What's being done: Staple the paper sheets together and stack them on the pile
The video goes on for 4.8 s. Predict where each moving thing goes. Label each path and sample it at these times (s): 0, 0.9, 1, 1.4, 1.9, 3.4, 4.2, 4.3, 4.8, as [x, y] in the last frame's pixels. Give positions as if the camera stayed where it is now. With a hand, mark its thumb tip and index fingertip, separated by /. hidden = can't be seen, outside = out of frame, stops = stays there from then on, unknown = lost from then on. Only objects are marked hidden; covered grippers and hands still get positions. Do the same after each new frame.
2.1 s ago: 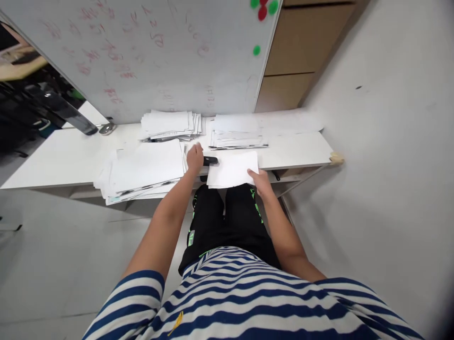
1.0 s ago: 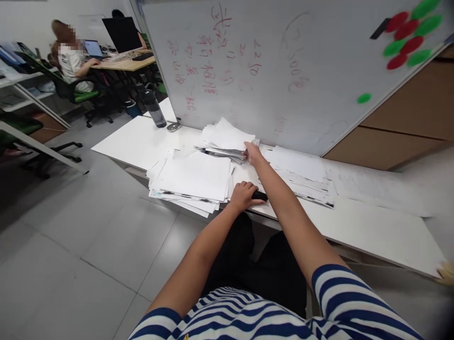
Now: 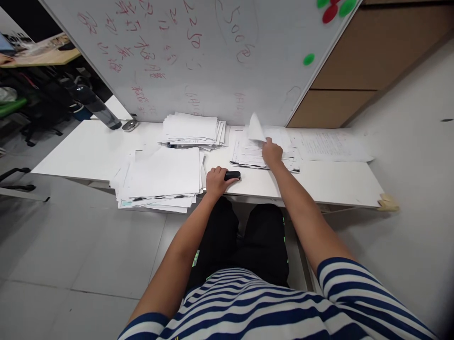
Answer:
black stapler: [231, 175] [231, 175] [231, 174] [231, 176] [227, 169] [220, 174] [220, 174] [220, 174] [225, 169]
white paper sheets: [260, 133] [261, 134] [263, 131] [270, 129] hidden [257, 163] [258, 201] [258, 195] [274, 201]
left hand: [237, 178]/[227, 173] [237, 178]/[227, 173] [237, 178]/[228, 173] [237, 178]/[227, 173] [232, 173]/[224, 167] [244, 182]/[242, 179] [253, 200]/[248, 197] [256, 203]/[251, 201] [228, 171]/[222, 164]
right hand: [264, 143]/[267, 142] [264, 144]/[264, 151] stops

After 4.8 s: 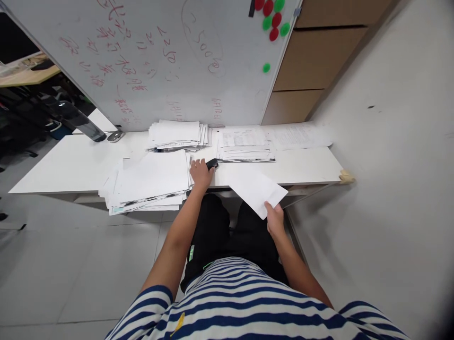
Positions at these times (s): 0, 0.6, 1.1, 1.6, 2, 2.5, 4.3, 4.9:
black stapler: [210, 165] [220, 176] [221, 177] [221, 178] [223, 179] [221, 178] [222, 175] [223, 174]
white paper sheets: [255, 188] [253, 191] [245, 192] [245, 189] [246, 190] [249, 186] [177, 132] [177, 132]
printed form sheets: [245, 140] [245, 140] [245, 140] [245, 140] [245, 140] [245, 140] [245, 140] [236, 136]
left hand: [213, 168]/[207, 162] [222, 180]/[219, 176] [223, 182]/[219, 177] [227, 155]/[223, 164] [228, 156]/[225, 166] [223, 182]/[220, 176] [224, 175]/[218, 170] [224, 175]/[217, 171]
right hand: [265, 202]/[267, 196] [266, 201]/[266, 196] [259, 195]/[260, 191] [264, 191]/[264, 189] [263, 192]/[262, 190] [271, 185]/[269, 184] [192, 125]/[194, 121] [242, 143]/[243, 140]

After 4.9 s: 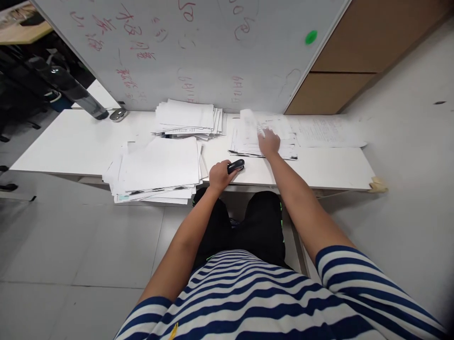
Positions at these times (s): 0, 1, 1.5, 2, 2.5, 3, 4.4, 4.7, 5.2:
printed form sheets: [257, 126] [257, 134] [309, 133] [312, 137] [315, 142] [282, 156] [284, 168] [290, 167] [279, 177]
left hand: [238, 169]/[229, 164] [237, 169]/[229, 164] [239, 155]/[231, 154] [260, 138]/[258, 135] [252, 137]/[251, 140] [264, 178]/[265, 180] [270, 187]/[275, 171] [266, 177]/[279, 167] [258, 190]/[266, 185]
right hand: [260, 133]/[262, 130] [252, 132]/[256, 135] [315, 145]/[298, 142] unknown

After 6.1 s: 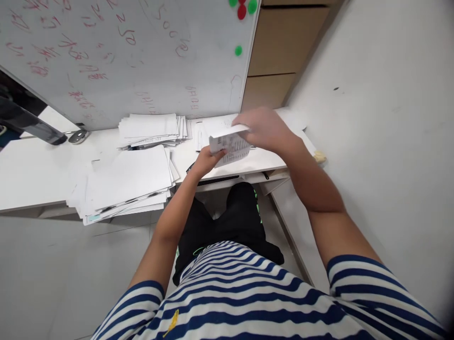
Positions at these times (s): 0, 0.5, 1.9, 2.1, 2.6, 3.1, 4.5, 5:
black stapler: [191, 169] [191, 169] [204, 164] [206, 167] [206, 169] [211, 166] [206, 163] [207, 166]
printed form sheets: [231, 146] [224, 148] [247, 171] [241, 172] [230, 176] [230, 173] [253, 175] [181, 127]
left hand: [225, 151]/[225, 147] [224, 159]/[221, 157] [207, 167]/[201, 166] [208, 169]/[203, 167] [210, 170]/[207, 162] [214, 149]/[211, 157] [211, 165]/[203, 164] [212, 168]/[206, 166]
right hand: [235, 130]/[234, 130] [228, 140]/[228, 141] [255, 172]/[257, 169] [250, 174]/[252, 171] [238, 172]/[239, 171] [241, 168]/[241, 166] [268, 166]/[267, 167] [197, 132]/[195, 131]

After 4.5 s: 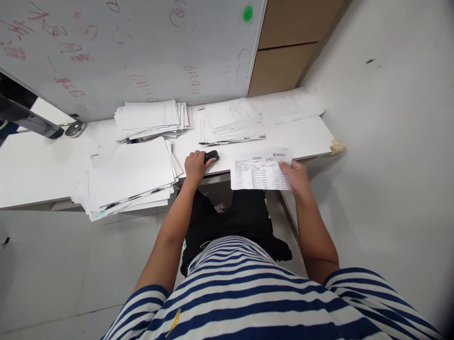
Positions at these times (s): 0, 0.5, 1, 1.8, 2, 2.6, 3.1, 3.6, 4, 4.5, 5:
printed form sheets: [261, 171] [180, 118] [149, 121] stops
white paper sheets: [231, 116] [231, 116] [231, 116] [218, 125] [226, 117] [226, 114] [217, 112] [218, 112] [222, 115] [220, 119] [221, 119]
right hand: [279, 161]/[277, 161] [198, 123]/[197, 122] unknown

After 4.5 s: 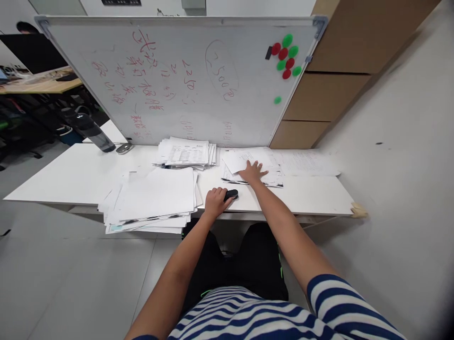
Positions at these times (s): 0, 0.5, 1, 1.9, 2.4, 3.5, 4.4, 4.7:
black stapler: [230, 195] [229, 195] [229, 194] [219, 197] [219, 197] [219, 197] [219, 197] [230, 194]
white paper sheets: [245, 161] [247, 161] [248, 160] [257, 190] [261, 179] [250, 184] [271, 203] [269, 217]
left hand: [232, 197]/[226, 192] [232, 197]/[226, 193] [232, 196]/[226, 192] [248, 190]/[245, 190] [253, 188]/[248, 181] [249, 191]/[246, 190] [246, 197]/[241, 188] [232, 196]/[228, 190]
right hand: [239, 171]/[248, 161] [244, 169]/[246, 162] [246, 167]/[244, 163] [284, 190]/[269, 188] [277, 189]/[276, 191] [256, 194]/[254, 192] [278, 220]/[278, 216] [284, 231]/[283, 226]

